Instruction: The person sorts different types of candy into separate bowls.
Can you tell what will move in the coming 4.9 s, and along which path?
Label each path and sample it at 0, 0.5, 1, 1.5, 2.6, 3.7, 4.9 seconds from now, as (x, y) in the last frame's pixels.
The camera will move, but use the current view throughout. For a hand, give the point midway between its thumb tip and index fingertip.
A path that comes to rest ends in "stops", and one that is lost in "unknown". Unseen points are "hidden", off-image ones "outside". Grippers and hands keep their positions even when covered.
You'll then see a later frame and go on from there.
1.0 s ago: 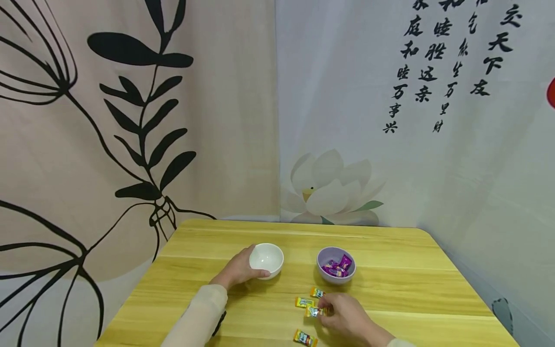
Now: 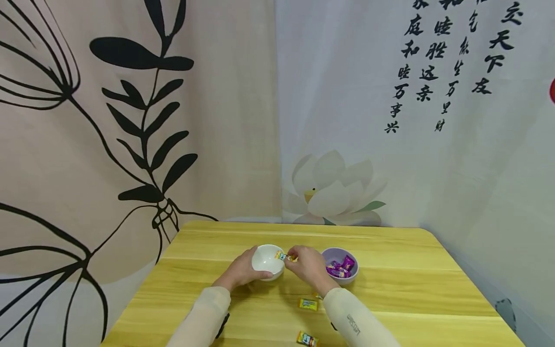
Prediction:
yellow-orange wrapped candy: (285, 256) (264, 266) stops
yellow-orange wrapped candy: (307, 339) (307, 339) (307, 339) (307, 339) (307, 339) (304, 338) (302, 302)
right hand: (281, 259) (274, 254) (278, 259) (282, 272) (303, 322) (303, 337) (297, 301)

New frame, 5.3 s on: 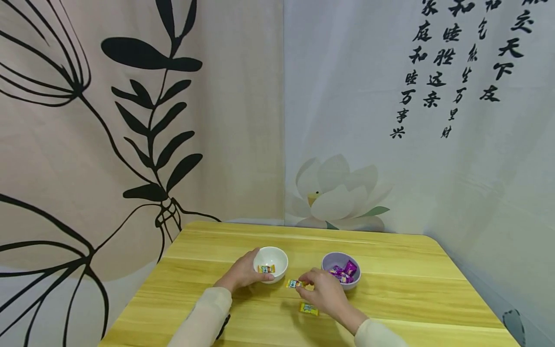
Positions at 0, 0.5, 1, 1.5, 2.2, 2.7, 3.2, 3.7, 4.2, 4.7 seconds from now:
yellow-orange wrapped candy: (297, 284) (291, 266) (284, 259) (273, 270) stops
right hand: (292, 285) (286, 267) (279, 260) (277, 257) (288, 267) (292, 286) (301, 302) (305, 309) stops

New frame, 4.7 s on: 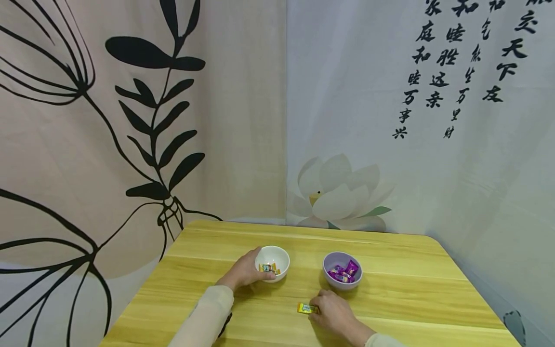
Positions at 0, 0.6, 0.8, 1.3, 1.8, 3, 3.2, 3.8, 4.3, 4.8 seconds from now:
bright yellow wrapped candy: (307, 308) (305, 310) (304, 307) (302, 286) (296, 264) (272, 267) stops
right hand: (305, 312) (304, 313) (303, 309) (299, 288) (293, 267) (285, 257) (288, 260) (297, 278) (318, 299) (326, 304)

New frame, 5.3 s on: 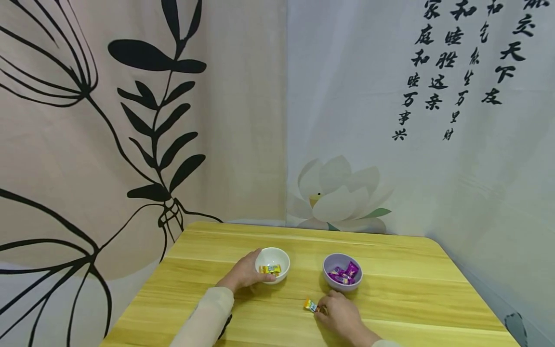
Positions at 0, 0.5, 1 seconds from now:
yellow-orange wrapped candy: (313, 307) (304, 303) (299, 279)
right hand: (312, 312) (302, 308) (295, 284)

